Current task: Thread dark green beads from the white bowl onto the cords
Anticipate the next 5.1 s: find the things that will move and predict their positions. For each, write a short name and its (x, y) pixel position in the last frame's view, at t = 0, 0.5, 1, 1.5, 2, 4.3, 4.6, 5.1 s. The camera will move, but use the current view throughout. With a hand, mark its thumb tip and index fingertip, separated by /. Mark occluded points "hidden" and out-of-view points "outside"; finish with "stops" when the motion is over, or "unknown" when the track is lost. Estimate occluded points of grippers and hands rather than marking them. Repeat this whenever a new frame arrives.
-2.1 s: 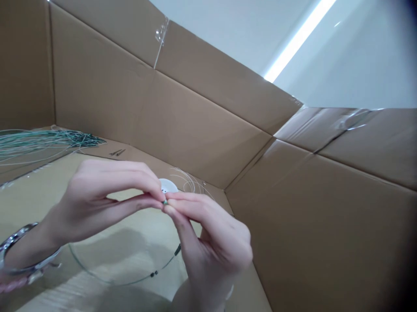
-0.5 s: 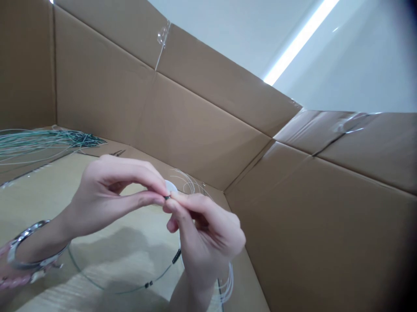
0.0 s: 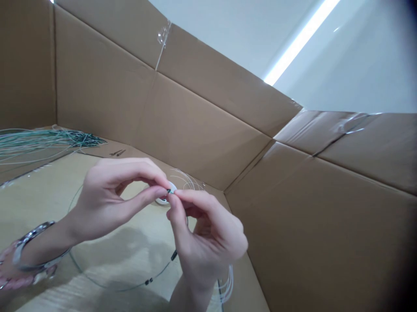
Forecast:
green beaded cord: (121, 289) (125, 276) (122, 275) (122, 285) (119, 290) (141, 264) (144, 264) (147, 279)
right hand: (173, 195)/(172, 197) (179, 194)/(174, 199) (182, 193)/(175, 196) (174, 195)/(172, 201) (169, 195)/(165, 196) (198, 169)/(189, 176) (198, 170)/(189, 177) (189, 187)/(185, 193)

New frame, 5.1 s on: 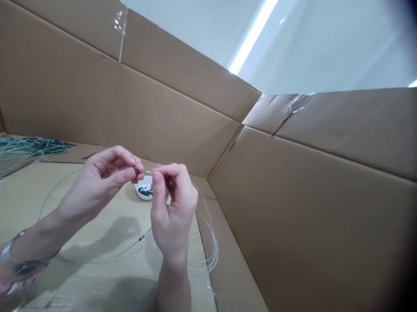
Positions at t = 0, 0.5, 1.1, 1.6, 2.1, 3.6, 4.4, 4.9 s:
green beaded cord: (115, 257) (88, 269) (88, 271) (87, 271) (86, 272) (100, 249) (105, 252) (111, 247)
dark green bead: (137, 172) (128, 172) (131, 174) (131, 166) (134, 169) (138, 192) hidden hidden
left hand: (138, 169)/(133, 165) (128, 167)/(122, 165) (131, 172)/(122, 168) (130, 164)/(113, 158) (131, 168)/(112, 162) (112, 148)/(111, 152) (135, 163)/(135, 162) unknown
right hand: (154, 172)/(150, 178) (138, 180)/(132, 184) (137, 176)/(131, 185) (144, 171)/(138, 170) (143, 172)/(135, 173) (139, 196)/(140, 193) (159, 164)/(155, 173) (177, 168)/(173, 172)

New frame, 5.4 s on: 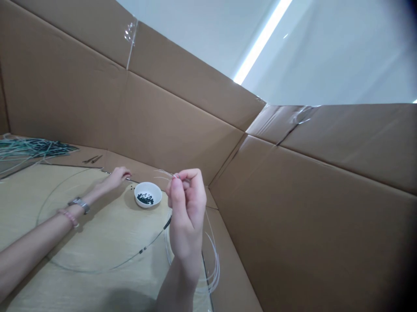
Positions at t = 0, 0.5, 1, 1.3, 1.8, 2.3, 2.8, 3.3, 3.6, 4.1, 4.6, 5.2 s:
green beaded cord: (112, 269) (99, 287) (87, 303) (86, 302) (86, 299) (83, 299) (81, 298) (82, 295) (85, 282) (71, 303) (74, 297) (61, 308)
dark green bead: hidden (134, 185) (132, 189) (135, 189) (129, 190) (128, 192) (129, 193) (130, 193) (131, 188) (127, 186) (127, 184) (130, 192)
left hand: (137, 166)/(136, 170) (137, 182)/(137, 181) (132, 185)/(134, 189) (137, 185)/(136, 183) (130, 183)/(129, 189) (130, 184)/(133, 190) (130, 186)/(131, 192) (131, 189)/(131, 191) (133, 185)/(134, 186) (127, 183)/(128, 183) (129, 181)/(131, 183) (131, 188)/(133, 189)
right hand: (176, 178)/(173, 186) (148, 193)/(144, 196) (140, 200)/(138, 209) (143, 200)/(140, 207) (146, 199)/(141, 207) (139, 201)/(133, 207) (141, 198)/(133, 207) (141, 195)/(133, 203) (142, 191)/(132, 197) (144, 192)/(136, 190) (134, 192)/(129, 199) (143, 191)/(135, 199)

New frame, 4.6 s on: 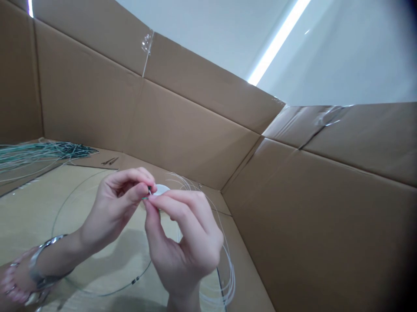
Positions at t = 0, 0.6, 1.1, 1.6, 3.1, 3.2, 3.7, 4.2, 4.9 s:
green beaded cord: (107, 294) (97, 303) (105, 294) (101, 291) (149, 265) (146, 265) (130, 282) (128, 279) (125, 280)
right hand: (156, 197)/(152, 203) (163, 196)/(157, 203) (163, 195)/(156, 199) (157, 192)/(154, 193) (181, 173)/(177, 174) (178, 174)/(173, 176) (163, 189)/(156, 190) (164, 191)/(156, 194) (160, 195)/(154, 198)

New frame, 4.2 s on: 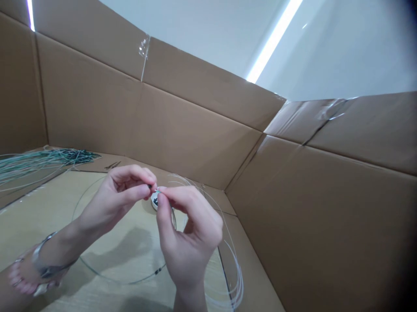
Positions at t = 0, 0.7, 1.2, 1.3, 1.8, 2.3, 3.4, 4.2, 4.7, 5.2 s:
green beaded cord: (129, 283) (127, 285) (122, 284) (122, 284) (120, 284) (119, 281) (108, 290) (107, 290) (105, 292) (108, 289)
left hand: (154, 189)/(150, 184) (155, 195)/(149, 189) (153, 195)/(150, 191) (154, 195)/(151, 190) (149, 193)/(154, 191) (149, 193)/(151, 191) (145, 190)/(149, 192) (146, 190)/(151, 192) (146, 192)/(153, 193) (144, 190)/(149, 190)
right hand: (164, 193)/(156, 197) (160, 198)/(154, 201) (159, 195)/(151, 199) (160, 194)/(152, 199) (158, 198)/(150, 203) (155, 195)/(148, 201) (157, 194)/(149, 199) (160, 197)/(151, 202) (159, 196)/(150, 200) (156, 196)/(150, 204)

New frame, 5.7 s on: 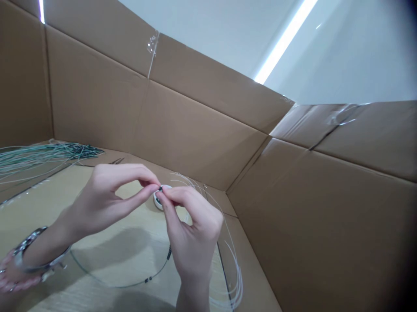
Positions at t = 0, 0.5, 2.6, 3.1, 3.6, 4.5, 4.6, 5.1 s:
green beaded cord: (120, 287) (123, 272) (126, 258) (128, 257) (121, 273) hidden hidden hidden
left hand: (152, 186)/(156, 189) (143, 168)/(146, 173) unknown
right hand: (163, 193)/(160, 202) (168, 217)/(166, 215) (177, 168)/(173, 170) (178, 169)/(176, 173) (177, 178)/(176, 177) unknown

